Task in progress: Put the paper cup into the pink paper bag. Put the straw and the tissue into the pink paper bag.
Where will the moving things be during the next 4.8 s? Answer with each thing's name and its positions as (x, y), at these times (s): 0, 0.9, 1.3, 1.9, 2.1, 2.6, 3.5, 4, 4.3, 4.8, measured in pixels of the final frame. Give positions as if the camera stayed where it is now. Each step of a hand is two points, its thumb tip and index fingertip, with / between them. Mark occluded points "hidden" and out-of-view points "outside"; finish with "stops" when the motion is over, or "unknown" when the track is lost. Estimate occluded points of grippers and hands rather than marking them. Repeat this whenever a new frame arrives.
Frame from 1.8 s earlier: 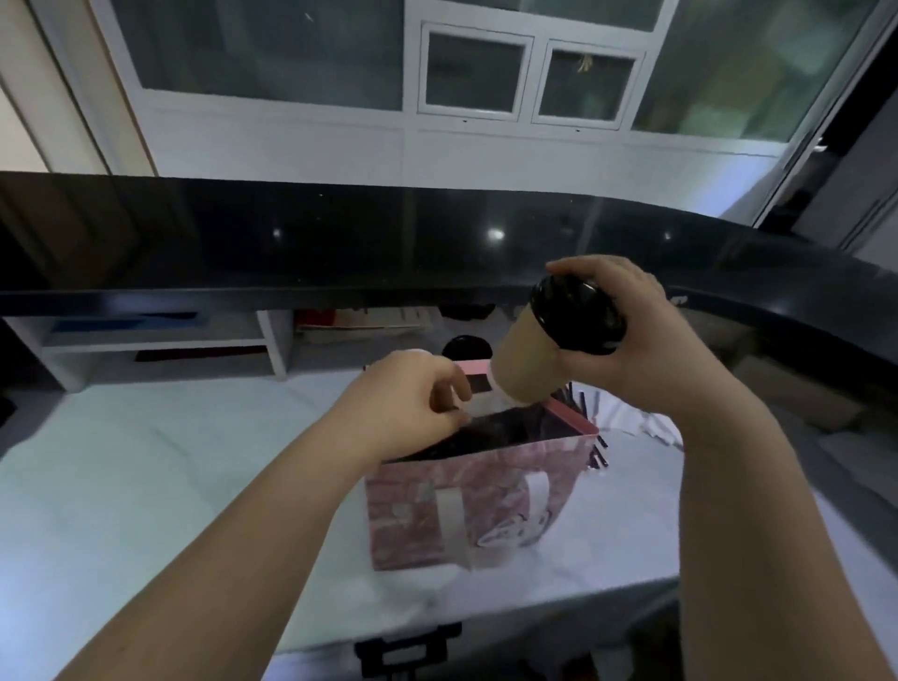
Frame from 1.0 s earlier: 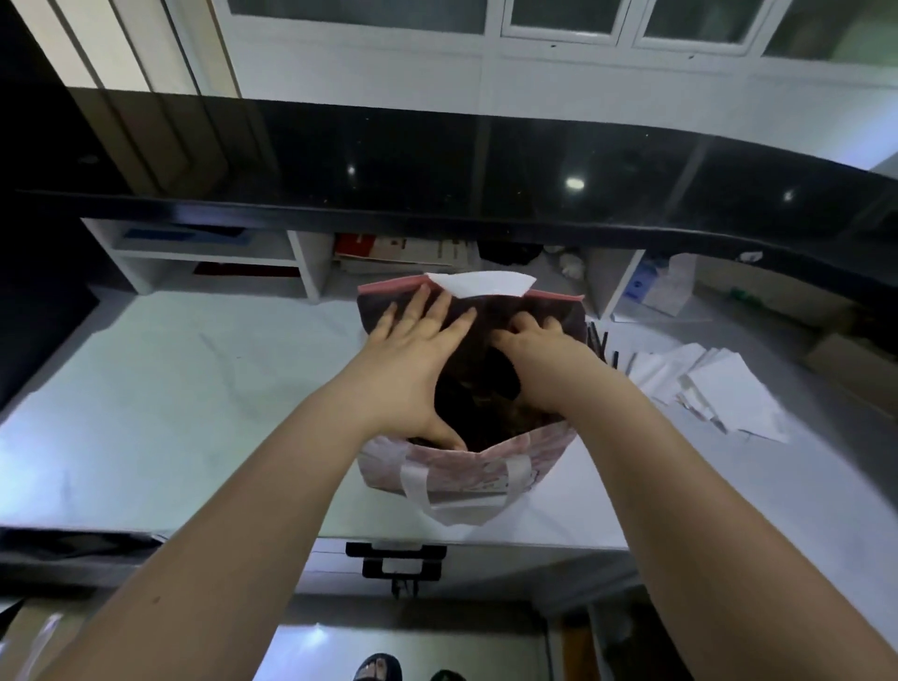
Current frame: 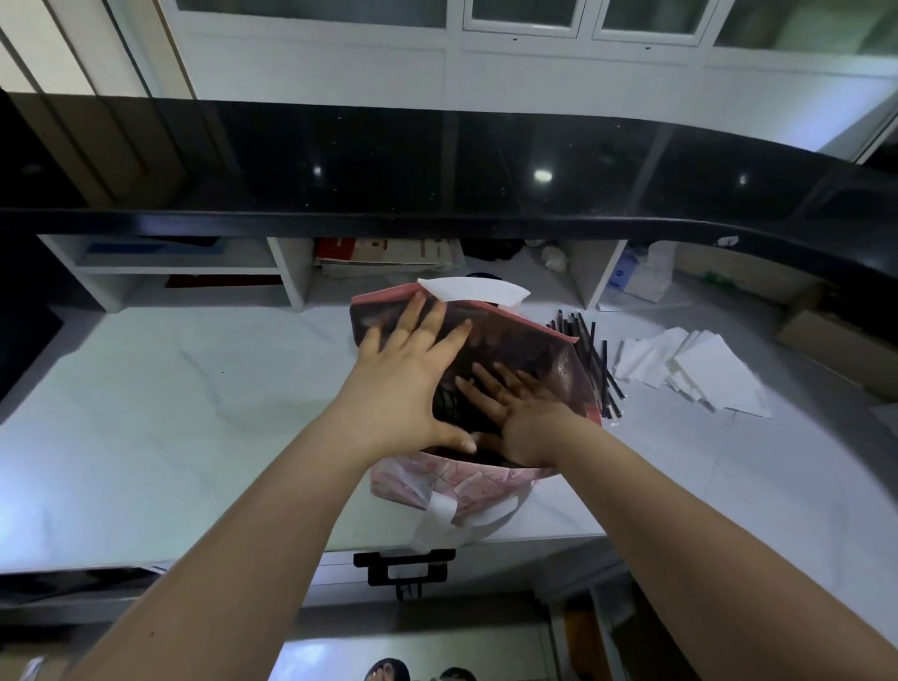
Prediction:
pink cat-print bag with white handles: (470, 428) (431, 388) stops
small bunch of black wrapped straws: hidden hidden hidden hidden hidden (610, 357) (602, 371) (625, 362) (632, 371) (641, 360)
left hand: (479, 432)/(470, 310) (703, 431)/(703, 410) (640, 461)/(651, 429) (581, 418)/(582, 389) (584, 408)/(583, 379) (593, 396)/(589, 368) (599, 394)/(593, 364) (601, 390)/(596, 359) (601, 381)/(595, 350) (618, 363)/(610, 329)
right hand: (469, 431)/(458, 376) (759, 484)/(758, 456) (698, 477)/(693, 453) (610, 381)/(609, 384) (602, 378)/(605, 386) (613, 378)/(624, 379) (627, 395)/(625, 396) (639, 374)/(639, 376) (635, 385)/(625, 381) (635, 364)/(631, 374)

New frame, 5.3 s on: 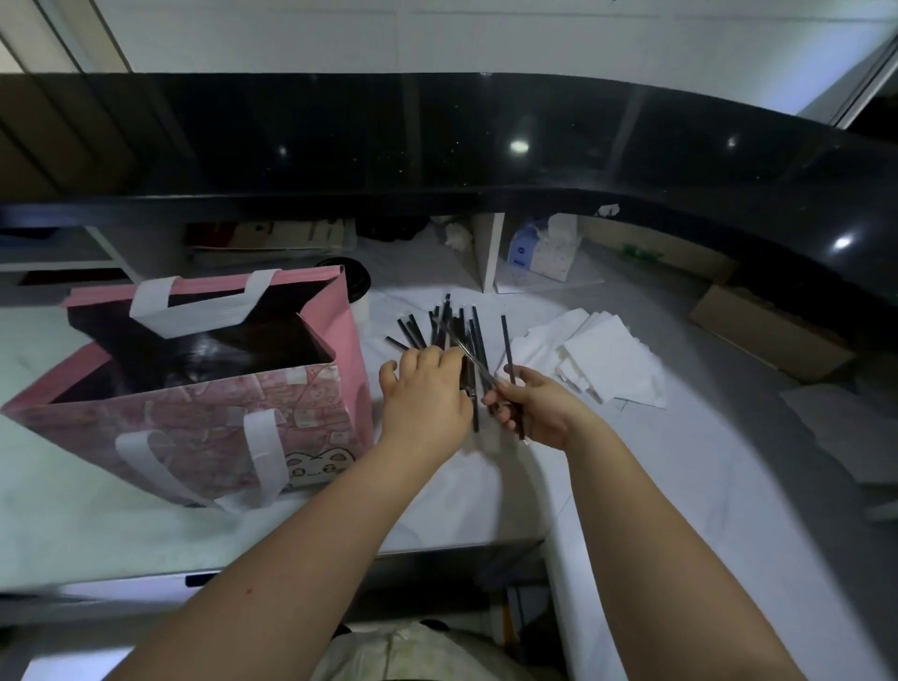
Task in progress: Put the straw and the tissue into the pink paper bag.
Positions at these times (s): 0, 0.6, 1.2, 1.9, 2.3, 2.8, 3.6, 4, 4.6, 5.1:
pink cat-print bag with white handles: (210, 400) (210, 400) (210, 400) (272, 403) (266, 389) (266, 389) (266, 389) (266, 389) (266, 389) (279, 411)
small bunch of black wrapped straws: (509, 374) (512, 218) (111, 239) hidden hidden hidden hidden hidden hidden hidden
white tissue: (612, 357) (612, 357) (612, 357) (612, 357) (612, 357) (612, 357) (603, 339) (627, 281) (276, 203) (210, 309)
left hand: (455, 385)/(456, 343) (446, 268)/(448, 230) (118, 348)/(118, 321) (118, 309)/(122, 231) (368, 253)/(377, 212) (538, 367)/(540, 344) (532, 350)/(533, 328) (557, 288)/(565, 258) (221, 291)/(211, 252) (169, 386)/(151, 258)
right hand: (497, 383)/(494, 379) (498, 231)/(479, 249) (132, 284)/(129, 294) (218, 314)/(198, 282) (428, 269)/(417, 238) (610, 398)/(610, 371) (601, 351)/(602, 362) (652, 281)/(649, 289) (316, 188)/(275, 159) (235, 274)/(208, 267)

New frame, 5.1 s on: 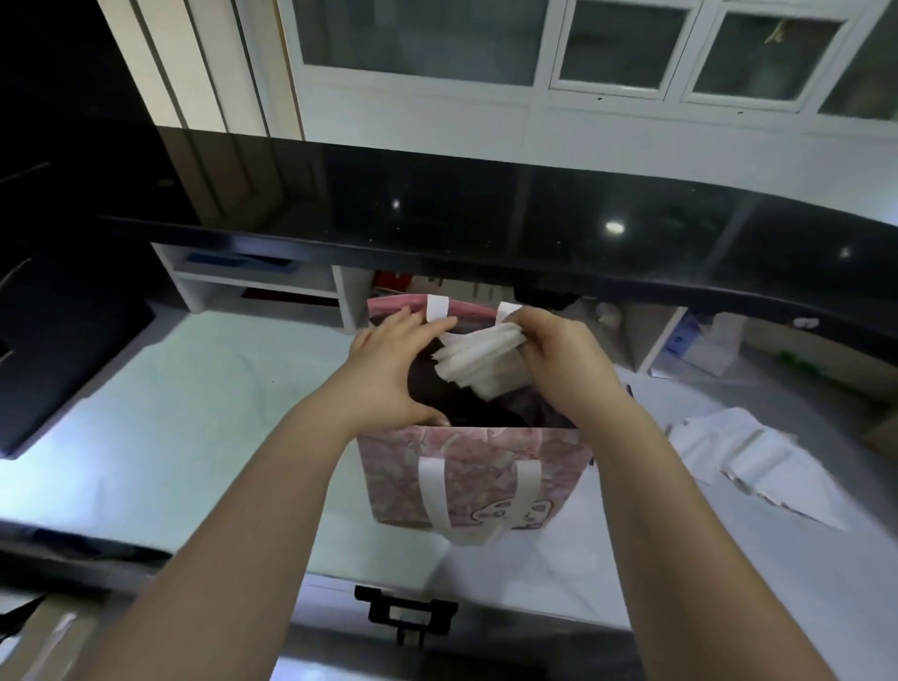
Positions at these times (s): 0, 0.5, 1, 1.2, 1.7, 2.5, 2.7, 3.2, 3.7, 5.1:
left hand: (453, 420)/(455, 313) (431, 366)/(416, 299) (401, 423)/(401, 391) (395, 412)/(404, 399) (400, 387)/(402, 382) (405, 393)/(394, 367) (403, 396)/(394, 382) (405, 393)/(397, 379) (388, 395)/(389, 387) (407, 395)/(408, 376)
right hand: (523, 337)/(498, 327) (552, 340)/(548, 326) (551, 422)/(543, 408) (548, 417)/(540, 412) (549, 392)/(535, 387) (558, 390)/(580, 388) (562, 387)/(573, 379) (556, 377)/(566, 378) (553, 374)/(567, 357) (554, 398)/(545, 378)

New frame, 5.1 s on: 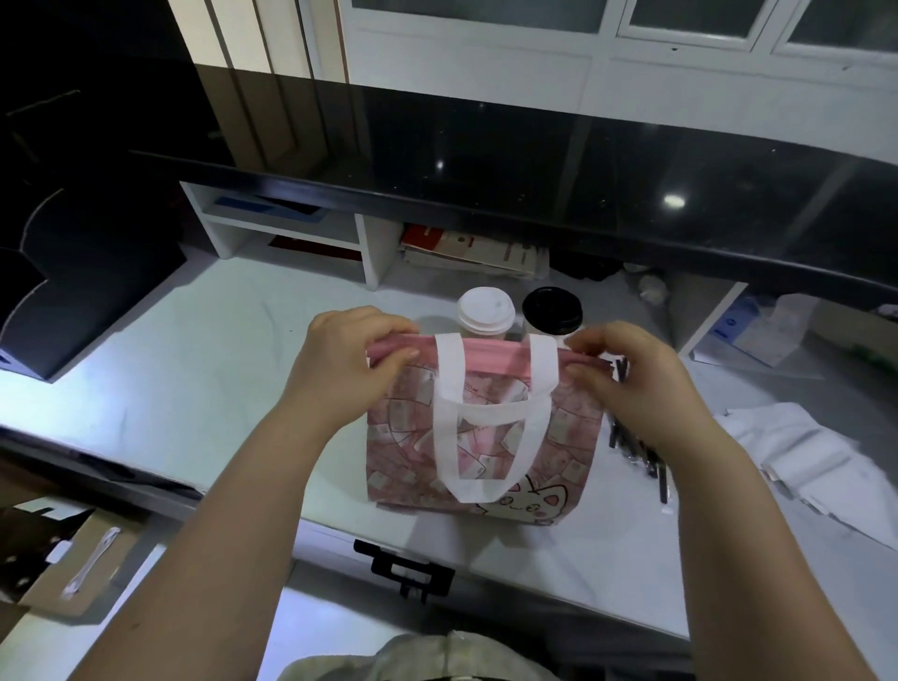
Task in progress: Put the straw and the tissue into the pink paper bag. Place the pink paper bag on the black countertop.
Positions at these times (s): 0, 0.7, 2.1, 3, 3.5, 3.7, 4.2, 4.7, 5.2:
pink cat-print bag with white handles: (481, 430) (483, 438) (489, 425) (507, 407) (615, 446) (835, 621) hidden hidden hidden
left hand: (412, 351)/(415, 331) (443, 361)/(460, 354) (400, 452)/(397, 426) (413, 447)/(414, 433) (467, 410)/(482, 396) (568, 460)/(599, 442) unknown
right hand: (574, 368)/(566, 346) (549, 388)/(533, 372) (581, 456)/(595, 429) (592, 479)/(603, 459) (694, 647)/(751, 647) outside unknown

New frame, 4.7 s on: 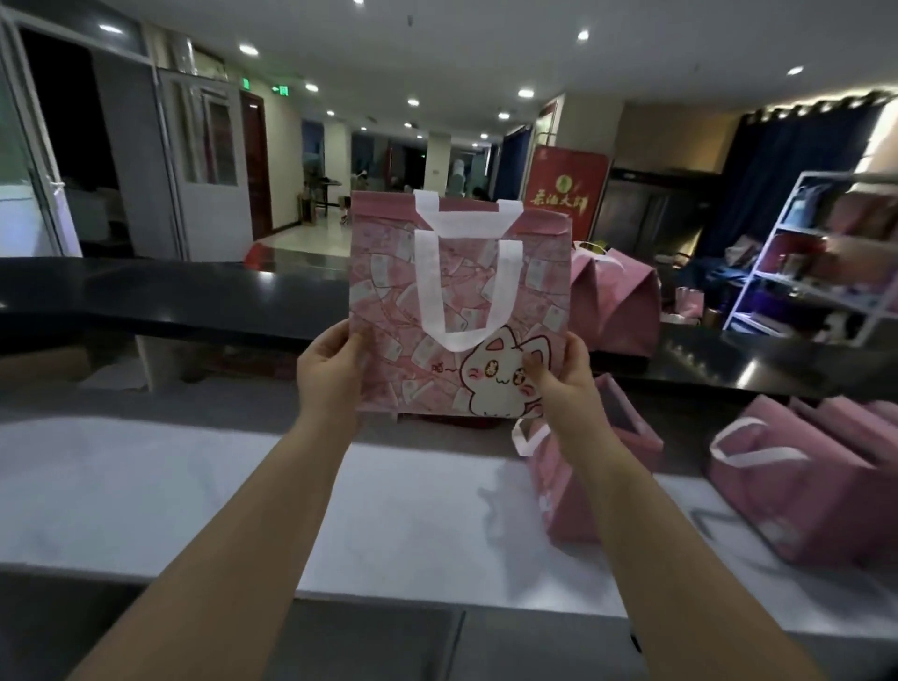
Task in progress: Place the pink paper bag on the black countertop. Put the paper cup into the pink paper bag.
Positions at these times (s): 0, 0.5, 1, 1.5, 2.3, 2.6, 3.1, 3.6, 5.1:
pink cat-print bag with white handles: (459, 306) (461, 265) (401, 253) (417, 287) (424, 292) (427, 291) stops
left hand: (369, 321)/(375, 319) (425, 281)/(424, 277) (392, 269)/(394, 270) (416, 299)/(413, 291) (409, 305)/(402, 295) (408, 309)/(400, 310) (406, 318)/(402, 317) (406, 310)/(404, 300) (551, 298)/(553, 292)
right hand: (525, 353)/(541, 331) (465, 353)/(493, 297) (394, 317)/(425, 268) (418, 326)/(446, 301) (439, 305)/(443, 302) (442, 316)/(446, 316) (453, 331)/(449, 326) (455, 314)/(455, 307) (601, 315)/(597, 309)

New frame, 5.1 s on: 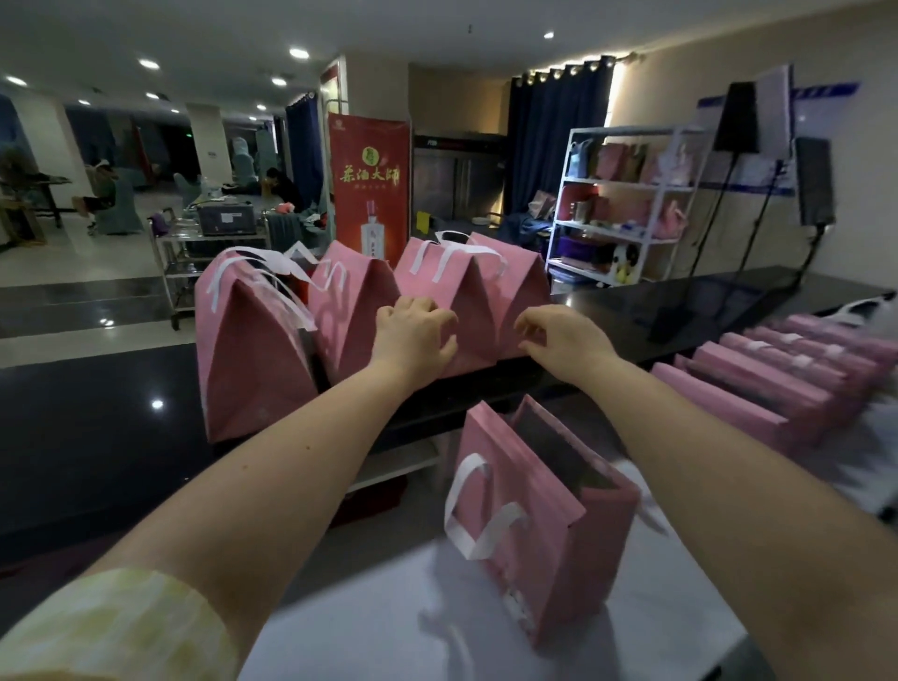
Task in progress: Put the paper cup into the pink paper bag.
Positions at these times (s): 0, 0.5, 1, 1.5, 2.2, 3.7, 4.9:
pink cat-print bag with white handles: (540, 520) (583, 522) (588, 526) (584, 531) (560, 539) hidden hidden
left hand: (454, 335)/(452, 323) (560, 408)/(548, 403) (624, 507)/(608, 504) (531, 528)/(511, 506) (525, 619)/(523, 611) unknown
right hand: (527, 343)/(517, 334) (576, 413)/(564, 404) (602, 463)/(589, 464) (596, 513)/(583, 494) (615, 506)/(616, 498) unknown

